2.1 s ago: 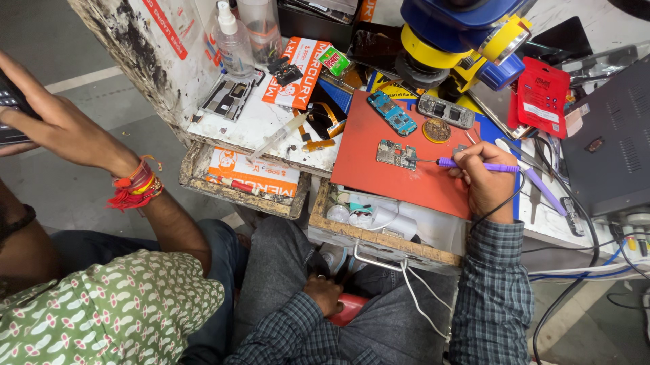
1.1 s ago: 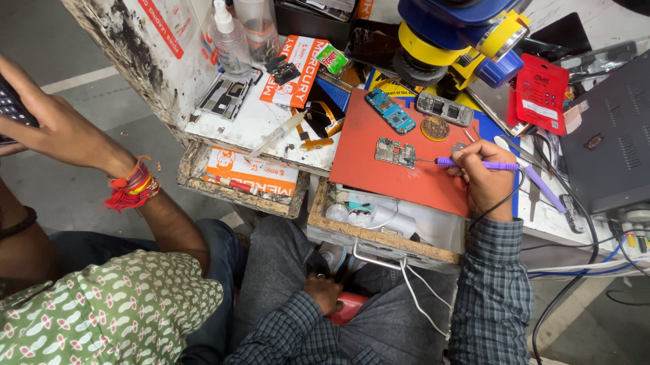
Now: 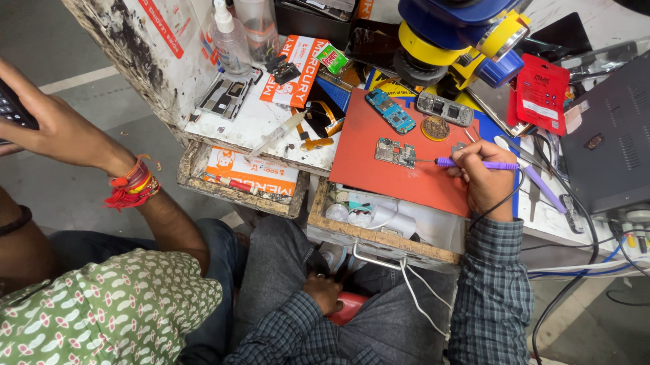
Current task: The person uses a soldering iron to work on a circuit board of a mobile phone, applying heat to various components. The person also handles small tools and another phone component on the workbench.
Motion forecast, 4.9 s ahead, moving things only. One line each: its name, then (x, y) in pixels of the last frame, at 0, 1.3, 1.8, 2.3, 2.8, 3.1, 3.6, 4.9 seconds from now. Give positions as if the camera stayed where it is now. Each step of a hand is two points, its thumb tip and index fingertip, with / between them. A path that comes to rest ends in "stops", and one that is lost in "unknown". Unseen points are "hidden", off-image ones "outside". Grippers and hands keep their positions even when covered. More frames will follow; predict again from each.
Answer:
purple soldering iron: (467, 163) (466, 163) (466, 166) (464, 163) (468, 162) (482, 158) (489, 149) (477, 148)
left hand: (341, 306)/(333, 295) (341, 306)/(334, 294) (340, 306)/(333, 294) (342, 306)/(336, 292) (370, 232)/(369, 215) (369, 151)/(357, 145) (383, 250)/(378, 226) (254, 195)/(245, 186)
right hand: (462, 153)/(458, 157) (462, 153)/(457, 157) (459, 154)/(457, 157) (460, 153)/(454, 156) (464, 152)/(461, 155) (486, 142)/(483, 154) (516, 141)/(487, 140) (507, 141)/(479, 142)

